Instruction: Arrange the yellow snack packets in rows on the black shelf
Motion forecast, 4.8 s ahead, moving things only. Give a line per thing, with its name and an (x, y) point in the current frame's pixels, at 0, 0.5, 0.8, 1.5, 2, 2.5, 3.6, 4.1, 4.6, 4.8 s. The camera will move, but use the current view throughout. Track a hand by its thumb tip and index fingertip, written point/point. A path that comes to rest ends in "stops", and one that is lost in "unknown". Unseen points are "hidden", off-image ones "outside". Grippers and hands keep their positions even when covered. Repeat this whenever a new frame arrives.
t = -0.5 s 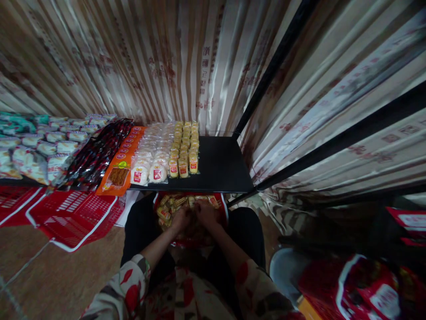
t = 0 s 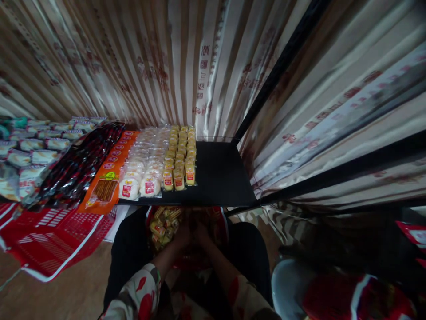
yellow snack packet with red label: hidden hidden hidden (183, 213) (181, 193) (191, 180) (189, 176) stops
left hand: (195, 228)/(198, 221) (190, 228)/(195, 227) (188, 229)/(193, 225) (181, 224)/(179, 209) (178, 203)/(176, 193) (178, 194)/(179, 184) (186, 190)/(194, 182) stops

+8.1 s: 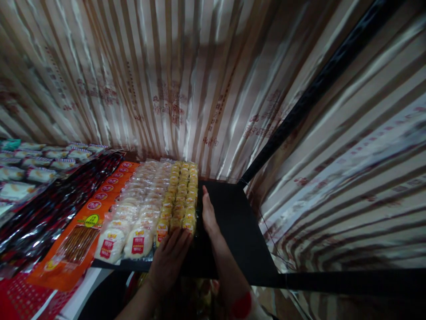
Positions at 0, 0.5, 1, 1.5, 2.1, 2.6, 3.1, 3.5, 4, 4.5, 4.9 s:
left hand: (184, 253)/(192, 238) (186, 254)/(192, 238) (187, 253)/(193, 237) (186, 254)/(191, 237) (169, 257)/(173, 243) (167, 255)/(170, 239) (172, 255)/(172, 236) (174, 259)/(174, 240) outside outside outside
right hand: (206, 195)/(203, 187) (204, 184)/(199, 178) (203, 179)/(196, 173) unknown

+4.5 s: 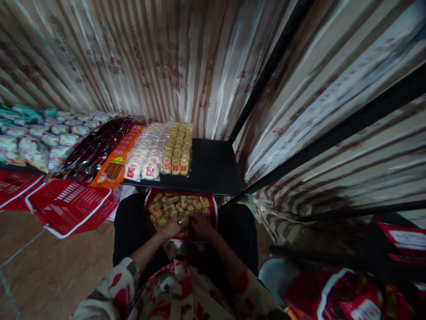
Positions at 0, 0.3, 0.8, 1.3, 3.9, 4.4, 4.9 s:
yellow snack packet with red label: (183, 220) (186, 210) (198, 196) (208, 155) (198, 134) stops
left hand: (187, 223)/(187, 226) (185, 202)/(181, 214) (199, 185)/(197, 190) (208, 159)/(209, 157) (170, 206)/(170, 201) (172, 210)/(174, 203) (176, 212)/(176, 210)
right hand: (194, 223)/(185, 219) (188, 213)/(184, 205) (199, 195)/(197, 192) (208, 159)/(208, 154) (180, 204)/(176, 200) (178, 200)/(178, 199) (184, 205)/(183, 203)

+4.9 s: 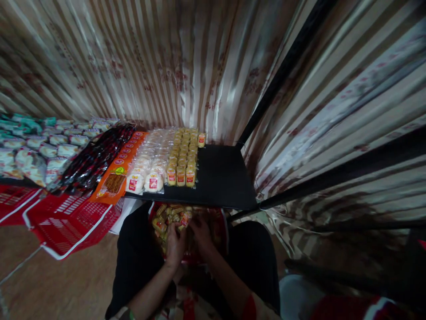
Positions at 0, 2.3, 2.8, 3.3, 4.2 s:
yellow snack packet with red label: (184, 220) (202, 145) stops
right hand: (190, 220)/(189, 217) (205, 148)/(202, 145) unknown

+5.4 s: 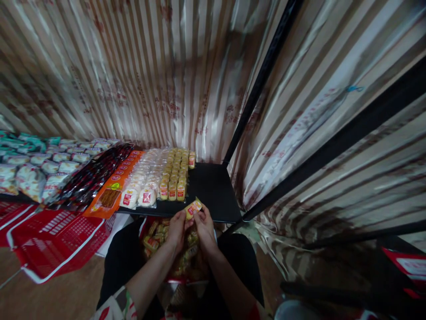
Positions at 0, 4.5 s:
yellow snack packet with red label: (193, 210) (193, 166)
left hand: (185, 212)/(188, 212) (170, 235)/(171, 228)
right hand: (194, 210)/(198, 203) (175, 236)/(175, 230)

